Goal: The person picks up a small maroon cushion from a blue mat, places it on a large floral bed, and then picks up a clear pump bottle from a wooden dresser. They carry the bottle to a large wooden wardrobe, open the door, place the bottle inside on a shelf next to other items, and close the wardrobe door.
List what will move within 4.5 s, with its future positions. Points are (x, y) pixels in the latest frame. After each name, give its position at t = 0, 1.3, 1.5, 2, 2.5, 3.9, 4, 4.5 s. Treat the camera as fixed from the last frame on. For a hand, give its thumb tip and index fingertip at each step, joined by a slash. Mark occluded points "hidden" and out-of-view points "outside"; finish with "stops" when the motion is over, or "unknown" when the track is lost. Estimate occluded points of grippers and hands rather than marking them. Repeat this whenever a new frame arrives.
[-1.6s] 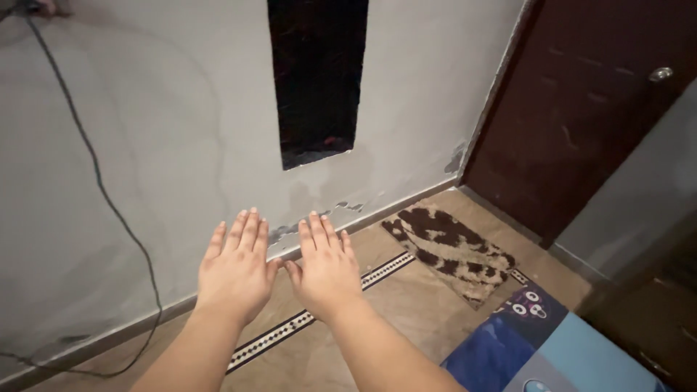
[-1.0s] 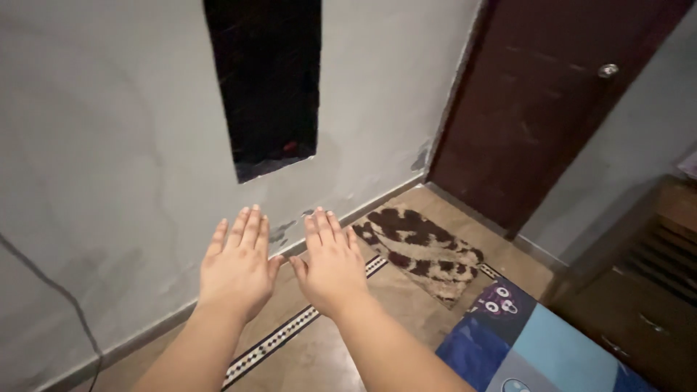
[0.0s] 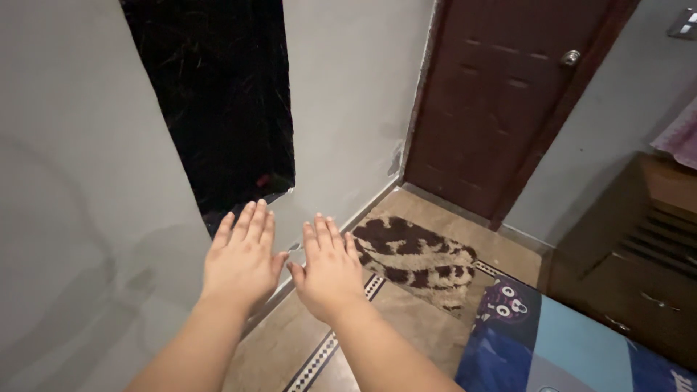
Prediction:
left hand: (283, 254)/(269, 209) (431, 165)/(425, 135) (448, 158)/(442, 129) (483, 141)/(483, 112) (489, 106)/(493, 80) (588, 91)/(598, 68) (596, 91)/(607, 68) (632, 96)/(643, 74)
right hand: (292, 266)/(310, 225) (441, 171)/(460, 145) (459, 161)/(478, 135) (493, 148)/(516, 125) (494, 120)/(516, 101) (584, 104)/(608, 89) (594, 103)/(619, 88) (634, 105)/(663, 91)

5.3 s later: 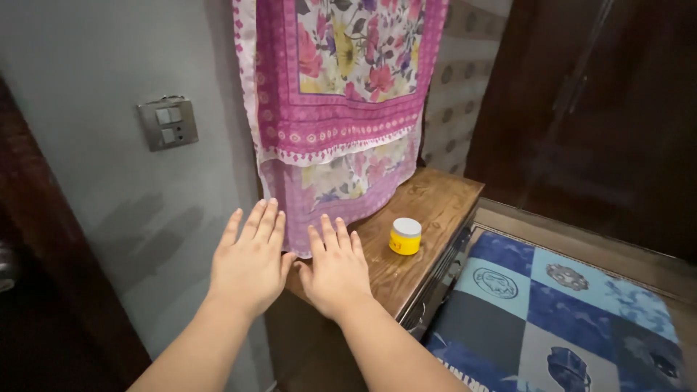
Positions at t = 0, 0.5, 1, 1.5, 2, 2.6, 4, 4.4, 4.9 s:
yellow jar with white lid: (405, 236) (405, 236) (405, 236) (405, 236) (405, 236) (405, 236) (403, 236) (419, 224) (452, 234)
left hand: (291, 254)/(280, 210) (299, 222)/(290, 182) (357, 208)/(349, 168) (388, 221)/(382, 187) (393, 212)/(395, 181) (393, 214)/(399, 191) (396, 234)/(402, 219) (415, 223)/(420, 207) (450, 214)/(457, 192)
right hand: (301, 266)/(314, 226) (311, 239)/(329, 203) (366, 221)/(384, 187) (399, 230)/(419, 199) (405, 222)/(428, 197) (390, 231)/(418, 211) (395, 237)/(421, 227) (412, 221)/(440, 215) (437, 226)/(487, 216)

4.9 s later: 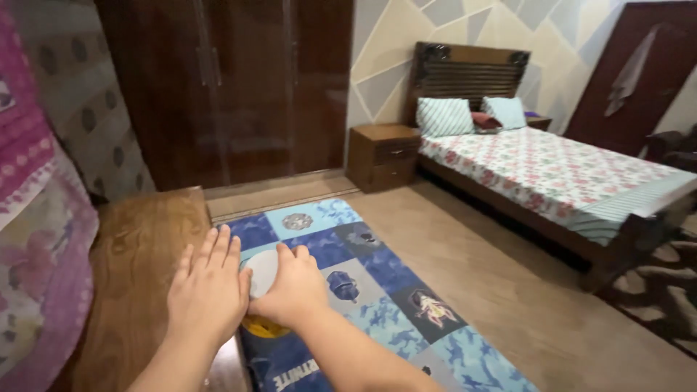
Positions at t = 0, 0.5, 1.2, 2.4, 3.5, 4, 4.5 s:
yellow jar with white lid: (268, 294) (395, 320) (540, 329) outside outside outside outside
left hand: (247, 272)/(232, 239) (368, 293)/(354, 249) (500, 301)/(486, 240) (635, 327)/(627, 263) outside outside outside
right hand: (247, 300)/(284, 245) (374, 334)/(410, 255) (523, 342)/(566, 256) (680, 380)/outside outside outside outside

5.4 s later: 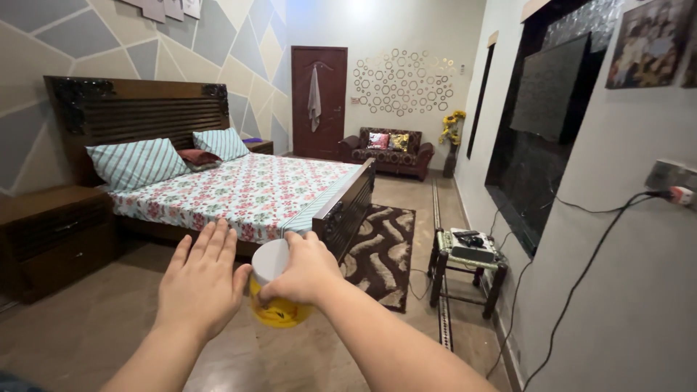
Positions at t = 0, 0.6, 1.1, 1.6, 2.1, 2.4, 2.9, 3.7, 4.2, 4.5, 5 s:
yellow jar with white lid: (280, 284) (322, 248) (322, 222) (303, 199) (292, 186) (293, 182) (298, 173) (278, 174) (245, 170) (221, 166) (193, 159)
left hand: (245, 268)/(230, 229) (290, 232)/(271, 204) (293, 208)/(276, 185) (277, 185)/(261, 163) (265, 178)/(252, 159) (268, 176)/(254, 158) (278, 168)/(263, 149) (260, 167)/(243, 151) (225, 164)/(207, 147) (201, 157)/(182, 140) (175, 152)/(157, 133)
right hand: (262, 299)/(292, 235) (311, 260)/(327, 209) (312, 231)/(325, 190) (294, 206)/(306, 173) (283, 190)/(296, 161) (285, 185)/(295, 158) (293, 177)/(295, 156) (276, 178)/(273, 161) (242, 174)/(239, 154) (217, 169)/(215, 148) (189, 163)/(187, 140)

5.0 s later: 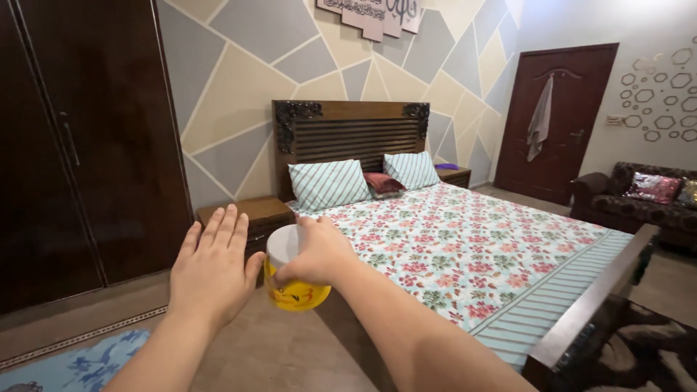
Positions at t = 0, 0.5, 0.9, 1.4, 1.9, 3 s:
yellow jar with white lid: (296, 269) (298, 245) (308, 230) (305, 221) (278, 216) (217, 197)
left hand: (259, 255)/(241, 211) (269, 239)/(253, 202) (284, 222)/(268, 190) (283, 214)/(267, 187) (257, 206)/(241, 181) (200, 184)/(184, 163)
right hand: (276, 284)/(303, 221) (281, 255)/(302, 208) (298, 237)/(309, 199) (298, 229)/(303, 194) (270, 223)/(276, 190) (208, 201)/(219, 176)

